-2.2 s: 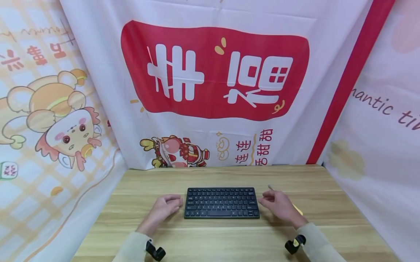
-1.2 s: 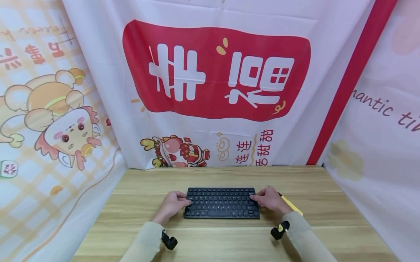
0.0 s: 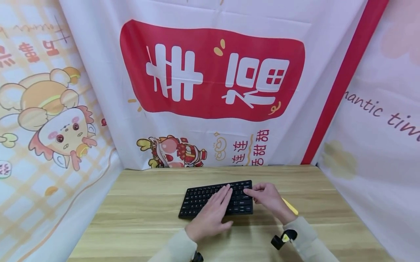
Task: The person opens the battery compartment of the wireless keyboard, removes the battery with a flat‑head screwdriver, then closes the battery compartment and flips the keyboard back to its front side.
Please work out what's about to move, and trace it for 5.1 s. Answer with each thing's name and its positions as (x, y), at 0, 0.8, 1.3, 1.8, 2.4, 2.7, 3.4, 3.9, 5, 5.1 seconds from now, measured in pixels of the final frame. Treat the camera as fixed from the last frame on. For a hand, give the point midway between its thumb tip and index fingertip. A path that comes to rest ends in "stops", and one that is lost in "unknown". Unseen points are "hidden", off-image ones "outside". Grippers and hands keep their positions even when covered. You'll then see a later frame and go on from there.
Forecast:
black wireless keyboard: (216, 199) (210, 193) (206, 178) (201, 183) (220, 194) (222, 206) (221, 212) stops
small black battery cover: hidden hidden hidden hidden (247, 177) (246, 190) (244, 196) stops
left hand: (228, 205) (215, 190) (205, 177) (189, 174) (182, 187) (186, 203) (186, 211) (183, 205) (189, 199) (189, 199)
right hand: (244, 190) (240, 184) (224, 200) (225, 197) (251, 186) (251, 198) (250, 208) (253, 196) (239, 199) (239, 199)

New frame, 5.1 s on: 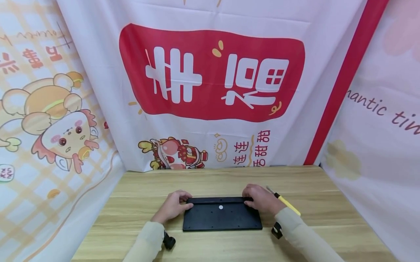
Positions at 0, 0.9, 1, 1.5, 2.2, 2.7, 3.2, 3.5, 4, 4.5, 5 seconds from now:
small black battery cover: (241, 199) (241, 199) (241, 199) (241, 199) (239, 192) stops
right hand: (240, 201) (241, 200) (241, 200) (241, 199) (239, 193) (237, 189) (237, 188) (245, 185) (271, 189) (281, 203) (279, 203)

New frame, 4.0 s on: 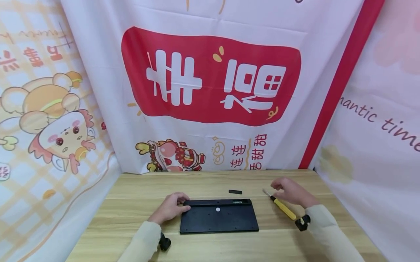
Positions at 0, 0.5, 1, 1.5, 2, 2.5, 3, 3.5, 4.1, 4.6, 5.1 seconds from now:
yellow-handled flat-head screwdriver: (281, 205) (281, 204) (280, 202) (279, 194) (269, 195) (261, 196) (252, 193) (244, 194) (249, 190) (261, 192) (265, 196)
right hand: (268, 192) (277, 205) (275, 205) (276, 197) (265, 196) (254, 198) (249, 196) (237, 189) (248, 189) (257, 193) (260, 197)

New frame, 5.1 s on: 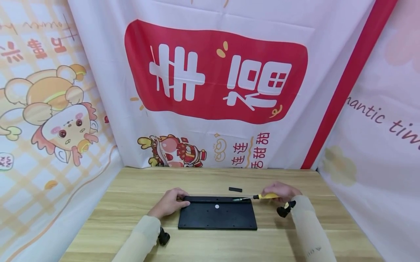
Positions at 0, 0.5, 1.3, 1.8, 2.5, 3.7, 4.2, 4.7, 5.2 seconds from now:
yellow-handled flat-head screwdriver: (265, 196) (267, 197) (276, 195) (278, 201) (284, 207) stops
small green battery: (238, 199) (238, 199) (238, 199) (238, 199) (238, 199) (236, 199) (237, 198) (225, 186) (216, 184)
right hand: (260, 196) (261, 197) (271, 193) (273, 200) (268, 195) (236, 200) (238, 198) (225, 186) (217, 186)

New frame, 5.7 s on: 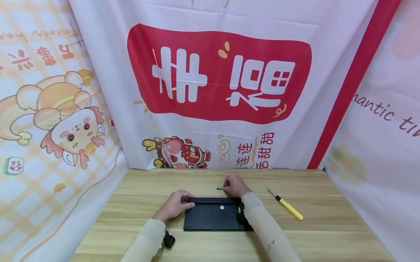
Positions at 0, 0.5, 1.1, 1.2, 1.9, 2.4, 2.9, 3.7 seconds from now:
small black battery cover: (239, 190) (239, 190) (239, 189) (239, 189) (242, 191) (243, 199) stops
right hand: (221, 188) (234, 184) (238, 189) (238, 190) (242, 191) (243, 197) (241, 198) (241, 201)

